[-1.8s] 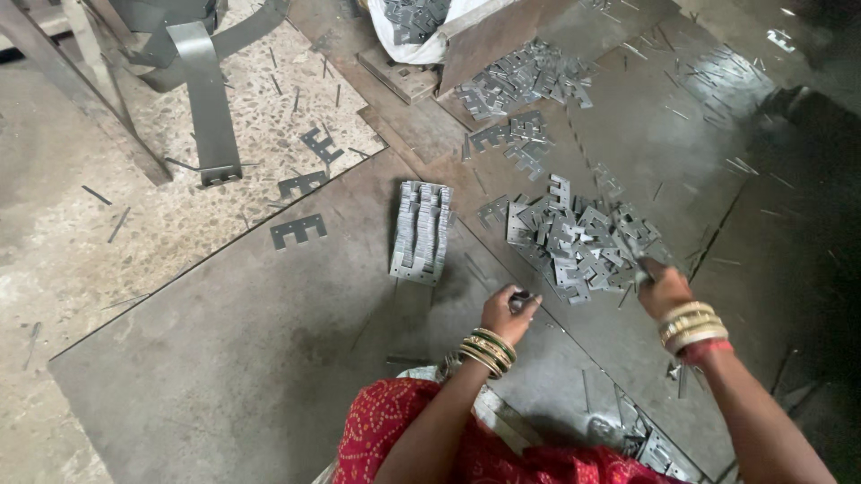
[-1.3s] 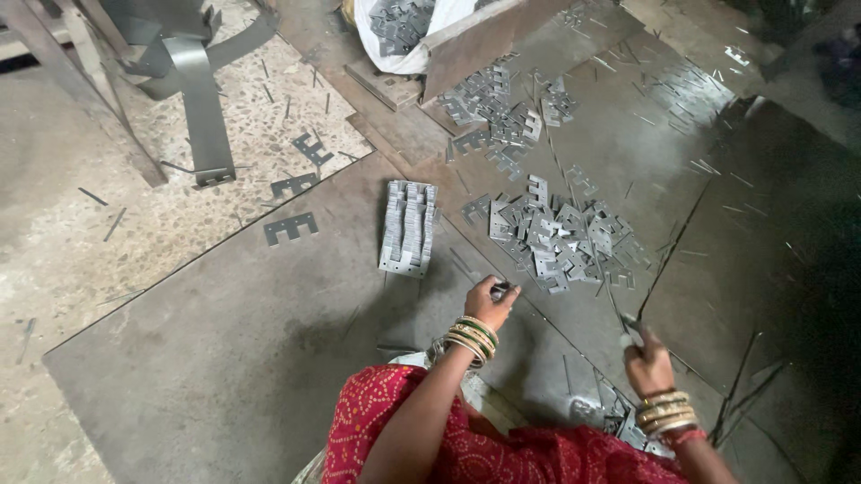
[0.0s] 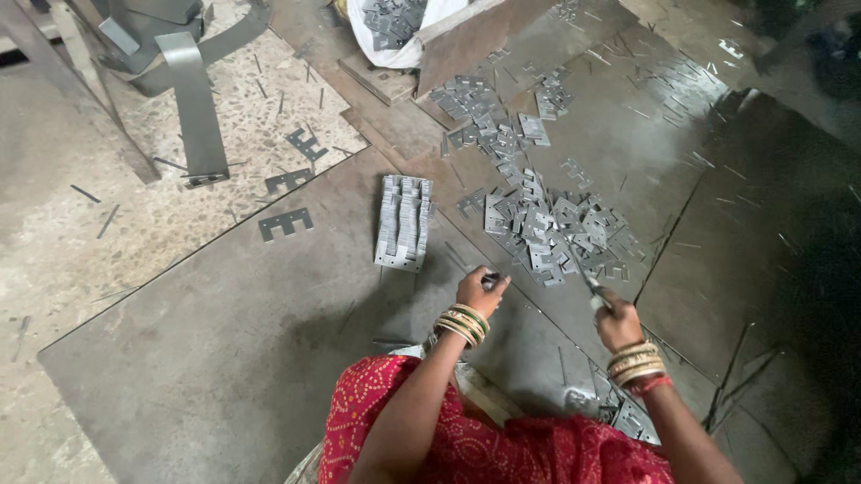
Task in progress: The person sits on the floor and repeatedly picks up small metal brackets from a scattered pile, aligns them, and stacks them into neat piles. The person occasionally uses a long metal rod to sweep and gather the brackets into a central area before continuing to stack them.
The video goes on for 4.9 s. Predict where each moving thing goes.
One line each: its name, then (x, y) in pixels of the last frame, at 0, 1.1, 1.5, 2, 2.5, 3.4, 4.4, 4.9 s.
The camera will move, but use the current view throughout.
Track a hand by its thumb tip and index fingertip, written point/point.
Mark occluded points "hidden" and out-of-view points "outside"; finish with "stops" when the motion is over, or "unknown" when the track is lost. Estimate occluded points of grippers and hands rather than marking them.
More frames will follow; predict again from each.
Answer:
long twisted metal rod: (541, 188) (547, 242) (570, 259) (625, 394) (625, 379) (779, 478) (593, 135) (641, 285)
loose pile of E-shaped metal brackets: (549, 222) (545, 209) (543, 211) (564, 213) (561, 225) (569, 241) (559, 240) (555, 224)
left hand: (509, 279)/(499, 283) (514, 288)/(500, 287) (513, 286)/(501, 289) (512, 291)/(499, 293) (491, 301)/(466, 274) (522, 343)/(509, 318) (519, 346)/(512, 316) (518, 350)/(514, 321)
right hand: (597, 307)/(596, 292) (653, 403)/(646, 379) (680, 425)/(672, 400) outside outside outside (626, 238)/(626, 228) (721, 427)/(714, 398)

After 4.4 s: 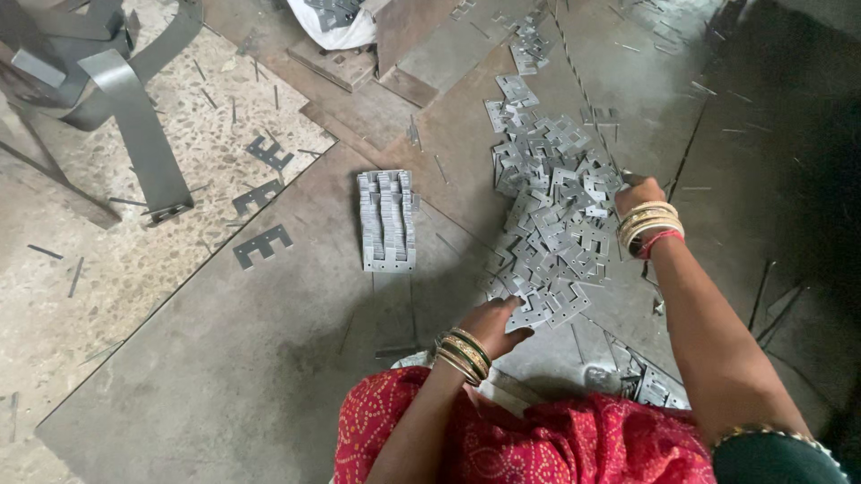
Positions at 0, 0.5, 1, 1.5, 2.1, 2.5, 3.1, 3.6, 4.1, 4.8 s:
long twisted metal rod: (581, 87) (652, 247) (594, 132) (613, 133) (622, 154) (575, 127) (586, 145) (606, 188) (584, 143) (576, 140)
loose pile of E-shaped metal brackets: (558, 208) (552, 195) stops
right hand: (630, 197)/(629, 185) (753, 388)/(742, 357) (671, 251)/(665, 228) (676, 259)/(669, 237) (687, 291)/(680, 266) (638, 242)/(634, 226) (649, 267)/(645, 248) (693, 341)/(685, 313) (644, 259)/(639, 240) (626, 266)/(621, 244)

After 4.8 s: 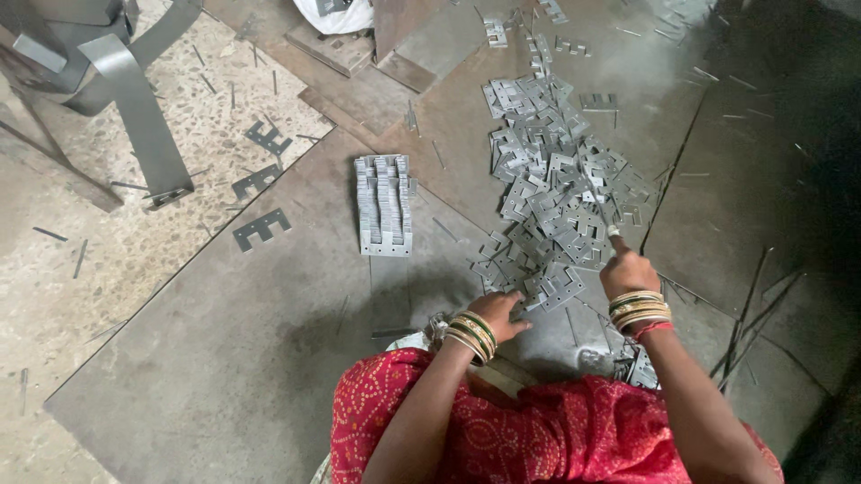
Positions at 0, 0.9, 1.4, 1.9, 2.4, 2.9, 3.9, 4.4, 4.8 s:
long twisted metal rod: (572, 134) (610, 111) (604, 158) (608, 315) (620, 291) (534, 89) (518, 106) (587, 225) (651, 253)
loose pile of E-shaped metal brackets: (552, 181) (552, 181) (552, 181) (566, 214) (551, 219) (544, 223) (544, 223) (544, 223) (546, 209)
right hand: (618, 261)/(614, 239) (654, 234)/(652, 216) (658, 288)/(652, 266) outside outside/(693, 452) (589, 198)/(585, 181) (581, 216)/(575, 200) (687, 373)/(674, 346) (734, 416)/(738, 392)

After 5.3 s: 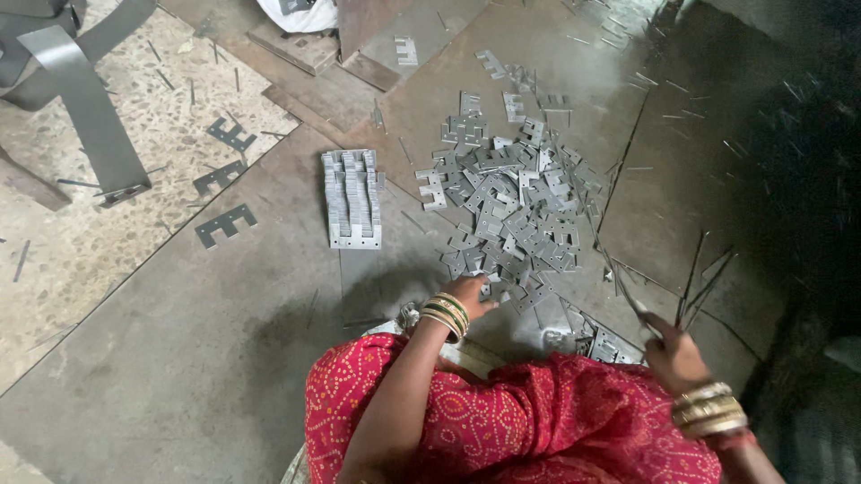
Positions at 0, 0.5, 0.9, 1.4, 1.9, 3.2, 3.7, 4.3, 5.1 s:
long twisted metal rod: (588, 222) (559, 199) (571, 227) (517, 178) (615, 346) (616, 348) (642, 422) (733, 302) (694, 290)
left hand: (495, 306)/(486, 278) (495, 307)/(486, 279) (496, 308)/(487, 279) (495, 306)/(485, 281) (491, 311)/(485, 291) (598, 320)/(619, 308) (632, 397)/(633, 399) (512, 298)/(504, 274) (484, 268)/(493, 257)
right hand: (656, 340)/(645, 312) (625, 314)/(613, 287) (677, 367)/(671, 334) (618, 300)/(606, 278) outside outside/(667, 474) outside/(694, 482) (788, 463)/(787, 447) (528, 279)/(530, 248)

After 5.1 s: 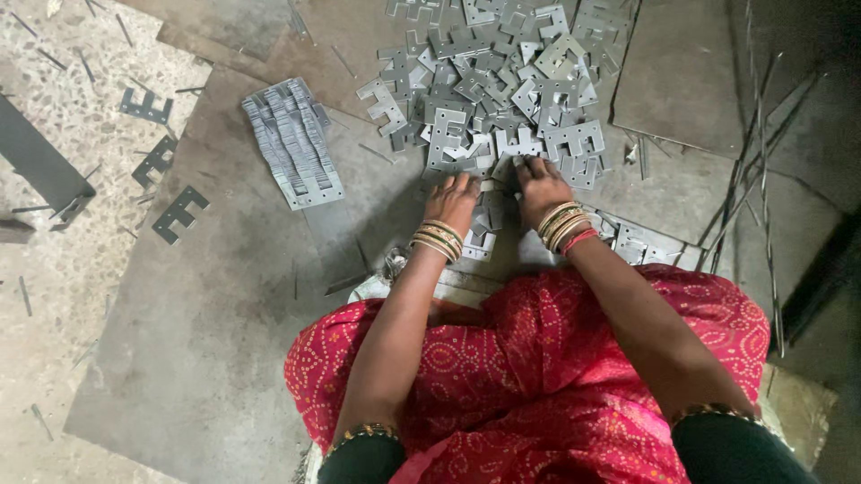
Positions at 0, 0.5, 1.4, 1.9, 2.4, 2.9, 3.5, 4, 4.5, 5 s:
small bunch of E-shaped metal brackets: hidden hidden (455, 201) (462, 197) (467, 209) (474, 210) (474, 215) (468, 211) (467, 209) (461, 210)
left hand: (464, 200)/(475, 182) (455, 199)/(462, 186) (462, 199)/(446, 180) (439, 174)/(456, 174) (453, 178)/(470, 175) (470, 193)/(468, 188) (466, 183)/(489, 190) (453, 173)/(468, 177) (449, 171)/(469, 183) (442, 174)/(480, 188)
right hand: (523, 200)/(521, 160) (548, 208)/(540, 183) (533, 204)/(528, 174) (535, 193)/(520, 171) (595, 169)/(587, 152) (565, 207)/(560, 183) (570, 195)/(550, 169) (537, 180)/(528, 153) (535, 191)/(516, 169) (597, 179)/(582, 158)

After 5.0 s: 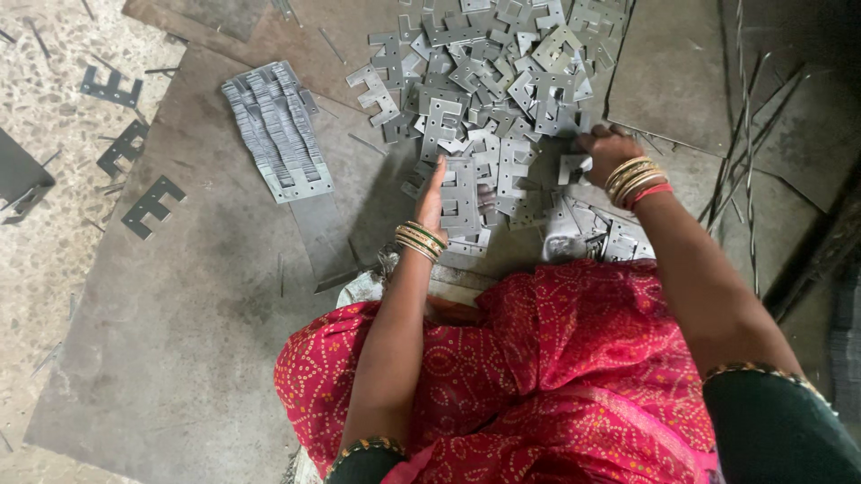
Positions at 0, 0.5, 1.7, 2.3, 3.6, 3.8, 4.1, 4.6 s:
left hand: (440, 158)/(478, 173) (447, 159)/(461, 163) (436, 150)/(465, 156) (428, 152)/(479, 164) (424, 154)/(453, 162) (425, 152)/(459, 159) (425, 156)/(455, 159) (437, 151)/(450, 156)
right hand: (593, 167)/(579, 145) (566, 146)/(567, 122) (541, 162)/(539, 139) (573, 199)/(569, 177) (510, 183)/(544, 160) (539, 175)/(550, 162) (520, 160)/(516, 133) (523, 163)/(530, 153)

